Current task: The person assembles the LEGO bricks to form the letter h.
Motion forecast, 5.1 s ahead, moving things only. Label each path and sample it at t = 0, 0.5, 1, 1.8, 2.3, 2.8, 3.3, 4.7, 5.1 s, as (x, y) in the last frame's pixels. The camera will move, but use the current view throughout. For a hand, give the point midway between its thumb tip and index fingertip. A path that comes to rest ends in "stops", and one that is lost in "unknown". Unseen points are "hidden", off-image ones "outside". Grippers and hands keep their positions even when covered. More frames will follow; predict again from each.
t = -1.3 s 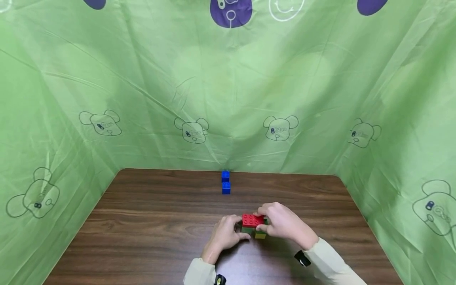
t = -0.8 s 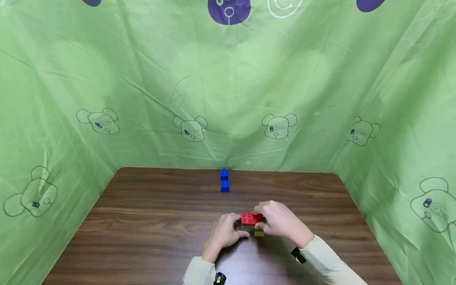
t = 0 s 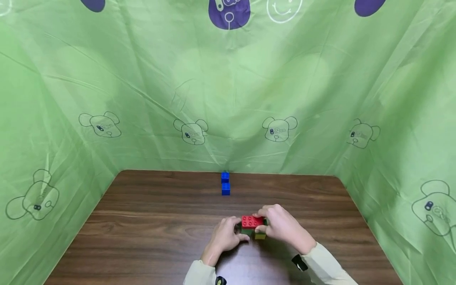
red, green and yellow LEGO assembly: (252, 227) (253, 227) (253, 224) (258, 214) stops
blue square LEGO brick: (226, 189) (226, 189) (226, 189) (226, 189) (226, 189) (229, 189) hidden (234, 188) (252, 189)
left hand: (247, 236) (247, 235) (245, 231) (238, 228) (228, 199) (229, 188) (231, 192) (231, 186) (254, 188)
right hand: (254, 226) (254, 225) (257, 224) (261, 214) stops

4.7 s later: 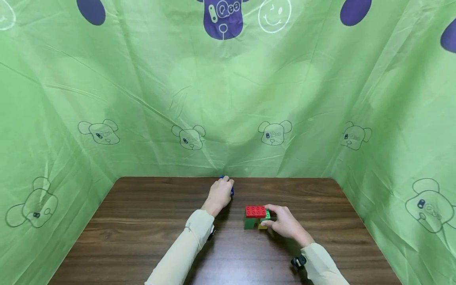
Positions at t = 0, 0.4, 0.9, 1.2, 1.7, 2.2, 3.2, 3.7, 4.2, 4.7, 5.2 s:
blue square LEGO brick: (232, 192) (249, 192) (252, 204) (253, 205) (253, 205) (254, 205) (253, 205) (250, 202) (250, 208) stops
left hand: (229, 190) (251, 191) (254, 204) (253, 206) (254, 207) (253, 209) (253, 212) (257, 207) (231, 167) (224, 184) (225, 182)

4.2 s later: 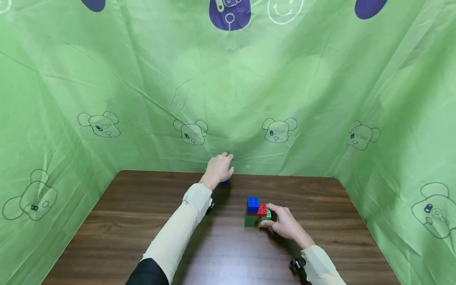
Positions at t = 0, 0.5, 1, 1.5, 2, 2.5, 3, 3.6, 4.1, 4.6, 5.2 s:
blue square LEGO brick: (225, 181) (227, 181) (228, 181) (241, 172) (253, 197) (254, 199) (255, 199) (256, 198) (259, 198) (256, 197) (253, 198)
left hand: (233, 164) (226, 181) (226, 179) (245, 171) (256, 199) (255, 202) (256, 202) (256, 203) (256, 203) (258, 202) (247, 216)

